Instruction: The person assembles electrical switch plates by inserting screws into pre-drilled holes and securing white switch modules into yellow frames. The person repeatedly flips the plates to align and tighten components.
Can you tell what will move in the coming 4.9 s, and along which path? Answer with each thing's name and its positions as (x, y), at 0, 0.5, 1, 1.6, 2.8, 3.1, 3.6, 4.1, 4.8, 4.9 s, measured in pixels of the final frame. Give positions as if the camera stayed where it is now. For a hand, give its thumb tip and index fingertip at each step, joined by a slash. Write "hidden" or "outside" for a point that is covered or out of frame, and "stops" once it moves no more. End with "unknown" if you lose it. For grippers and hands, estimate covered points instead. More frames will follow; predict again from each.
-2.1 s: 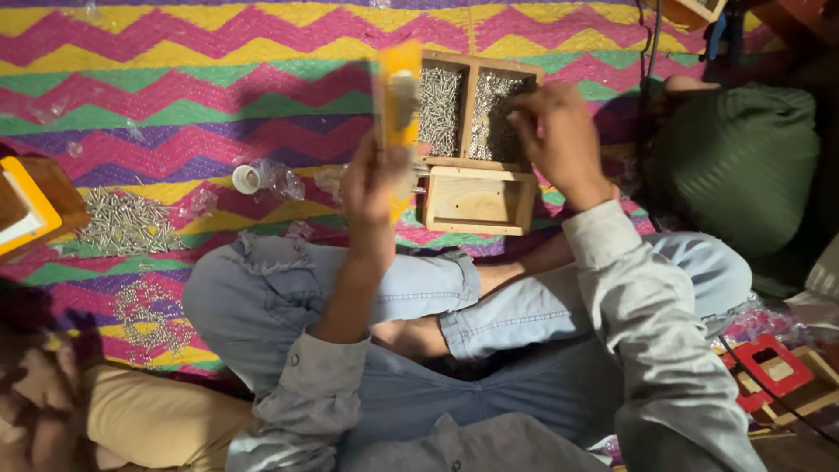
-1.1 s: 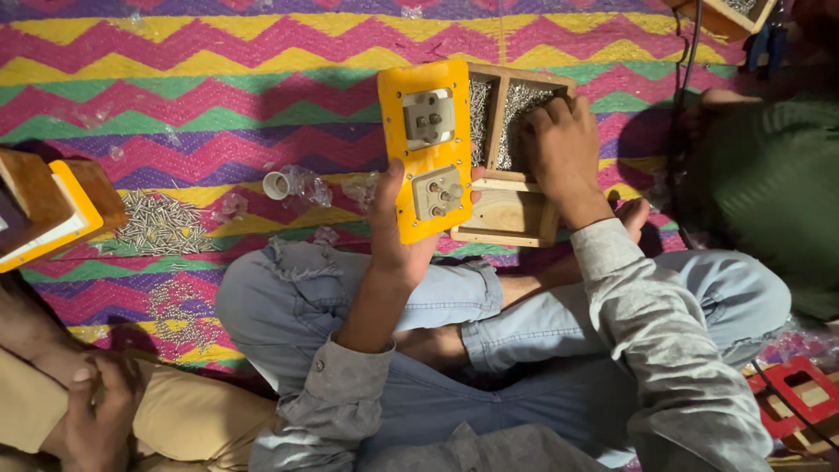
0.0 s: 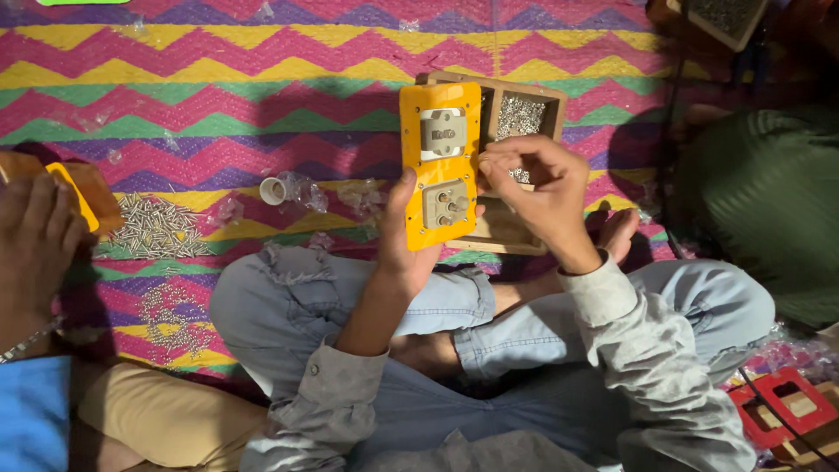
left hand: (401, 169)/(453, 155) (405, 175)/(456, 163) (412, 160)/(452, 149) (419, 153)/(466, 138) (408, 156)/(458, 132) (401, 152)/(450, 127) (399, 153)/(453, 139) (412, 157)/(455, 128) (412, 152)/(465, 130) (413, 156)/(469, 136)
right hand: (489, 167)/(493, 150) (481, 169)/(479, 154) (464, 149)/(477, 147) (458, 145)/(484, 157) (460, 176)/(461, 146) (461, 164)/(481, 143) unknown

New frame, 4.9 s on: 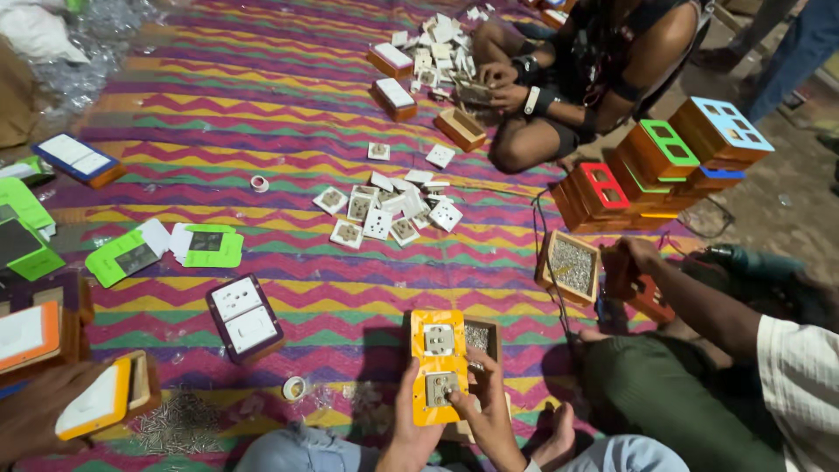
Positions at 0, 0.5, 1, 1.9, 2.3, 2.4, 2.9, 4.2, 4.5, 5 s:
yellow switch plate with white switch and socket: (439, 366) (438, 368) (438, 368) (463, 395) (458, 395) (457, 395) (433, 383) (437, 381) (438, 382) (444, 385)
left hand: (412, 359)/(448, 348) (411, 364)/(445, 352) (410, 365)/(443, 356) (472, 399)/(438, 363) (458, 370)/(455, 355) (455, 372)/(452, 358) (431, 371)/(420, 355) (442, 376)/(430, 360) (444, 376)/(430, 358) (448, 381)/(435, 362)
right hand: (442, 380)/(461, 337) (442, 385)/(454, 342) (439, 384)/(457, 346) (469, 386)/(467, 357) (467, 384)/(470, 355) (474, 380)/(471, 357) (497, 357)/(501, 345) (463, 346)/(462, 341) (480, 348)/(483, 344) (478, 390)/(476, 384)

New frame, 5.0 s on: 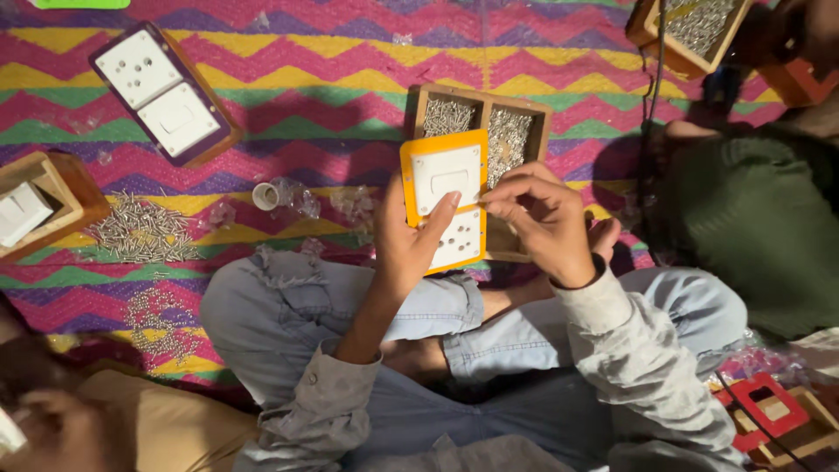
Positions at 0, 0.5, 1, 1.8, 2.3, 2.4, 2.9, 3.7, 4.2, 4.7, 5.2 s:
yellow switch plate with white switch and socket: (446, 202) (444, 196) (450, 195) (464, 179) (523, 247) (526, 253) (518, 232) (404, 146) (417, 147) (436, 152) (432, 153)
left hand: (452, 198)/(437, 170) (451, 183)/(438, 166) (458, 180)/(443, 163) (462, 197)/(404, 138) (514, 282)/(514, 211) (511, 283)/(514, 219) (506, 273)/(488, 208) (362, 173)/(413, 144) (371, 156)/(430, 139) (394, 158)/(438, 149) (390, 159)/(432, 144)
right hand: (492, 209)/(490, 201) (479, 187)/(480, 179) (472, 176)/(477, 166) (481, 195)/(475, 172) (547, 243)/(528, 221) (552, 252)/(530, 228) (585, 151)/(532, 178) (491, 150)/(489, 137) (490, 137)/(491, 128) (452, 168)/(453, 157) (456, 170)/(458, 154)

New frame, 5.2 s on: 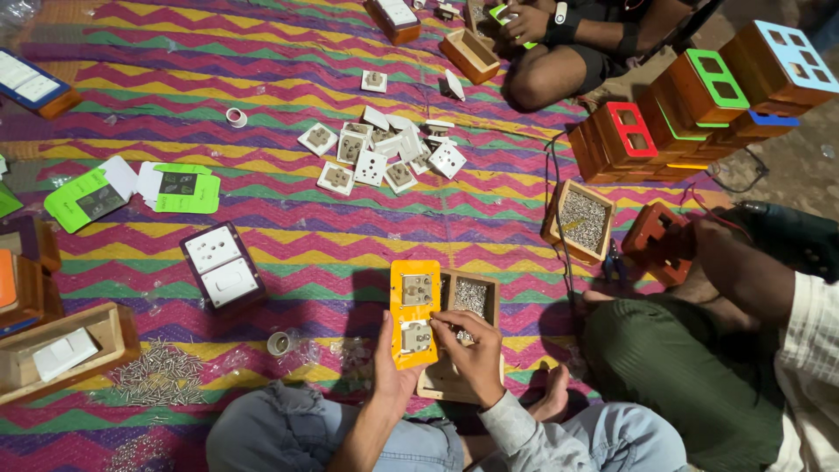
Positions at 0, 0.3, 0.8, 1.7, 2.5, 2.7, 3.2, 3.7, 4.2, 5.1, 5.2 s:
yellow switch plate with white switch and socket: (416, 313) (415, 315) (418, 313) (426, 299) (409, 325) (407, 327) stops
left hand: (384, 317)/(415, 308) (383, 317)/(417, 307) (385, 315)/(423, 303) (435, 297)/(445, 293) (381, 330)/(413, 320) (379, 334)/(410, 322) (377, 332)/(406, 320) stops
right hand: (434, 322)/(435, 310) (433, 323)/(435, 311) (436, 324)/(437, 314) (445, 293)/(444, 286) (437, 342)/(438, 331) (434, 345)/(439, 338) (436, 342)/(438, 337) (432, 346)/(436, 332) (430, 340)/(434, 332) (427, 340)/(436, 329) (428, 340)/(436, 325)

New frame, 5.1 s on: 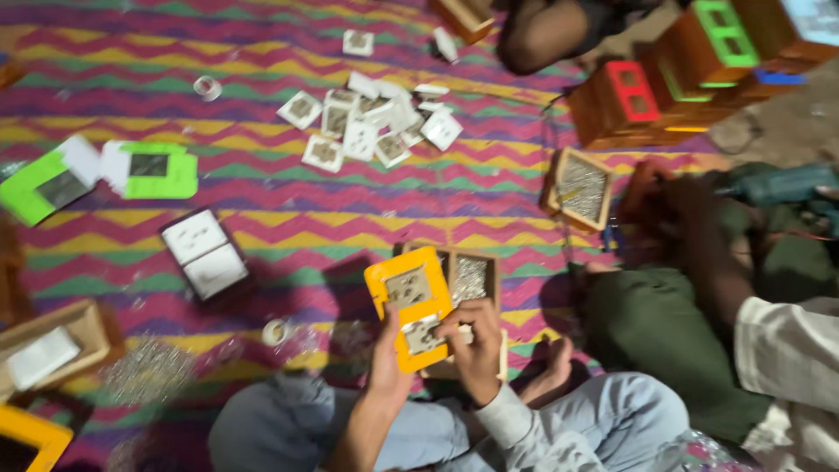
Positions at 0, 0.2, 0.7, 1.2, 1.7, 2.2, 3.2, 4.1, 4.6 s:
yellow switch plate with white switch and socket: (413, 308) (410, 309) (415, 311) (460, 310) (429, 321) (386, 294) (416, 309) (424, 317) (432, 319)
left hand: (386, 309)/(413, 294) (384, 309)/(412, 295) (397, 319)/(421, 303) (424, 319)/(392, 297) (420, 329)/(405, 311) (375, 307)/(352, 292) (422, 315)/(411, 305) (434, 328)/(411, 317) (438, 328)/(417, 316)
right hand: (437, 320)/(447, 310) (439, 321)/(447, 305) (427, 389)/(425, 349) (504, 307)/(488, 297) (502, 293)/(486, 287) (416, 323)/(415, 281) (509, 264)/(511, 258) (464, 284)/(473, 284) (476, 280)/(479, 268)

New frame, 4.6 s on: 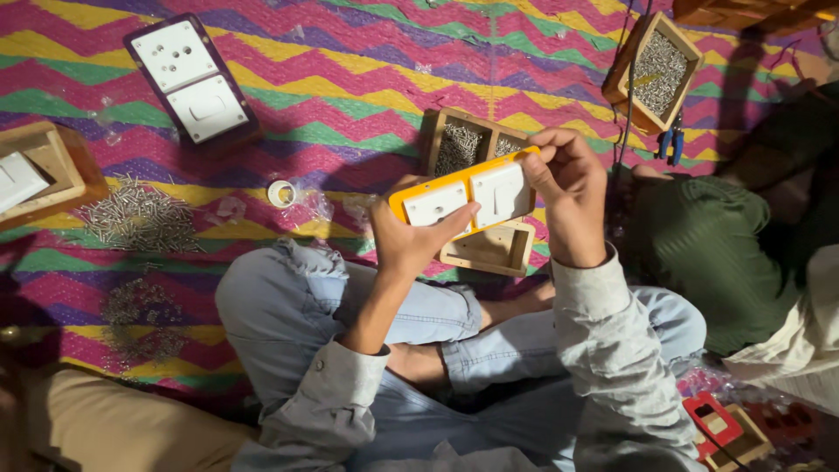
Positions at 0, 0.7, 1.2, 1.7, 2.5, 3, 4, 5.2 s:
yellow switch plate with white switch and socket: (468, 197) (498, 209) (496, 219) (423, 199) (462, 220) (465, 218) (461, 214) (464, 227)
left hand: (474, 208)/(451, 191) (515, 259)/(514, 184) (506, 250)/(501, 183) (400, 179)/(432, 152) (446, 193)/(484, 190) (441, 196)/(491, 191) (427, 187)/(481, 180) (438, 202)/(482, 190)
right hand: (530, 157)/(536, 143) (544, 203)/(536, 223) (540, 210)/(531, 236) (499, 194)/(494, 178) (502, 180)/(502, 176) (503, 186)/(503, 175) (496, 194)/(510, 174) (510, 185)/(511, 180)

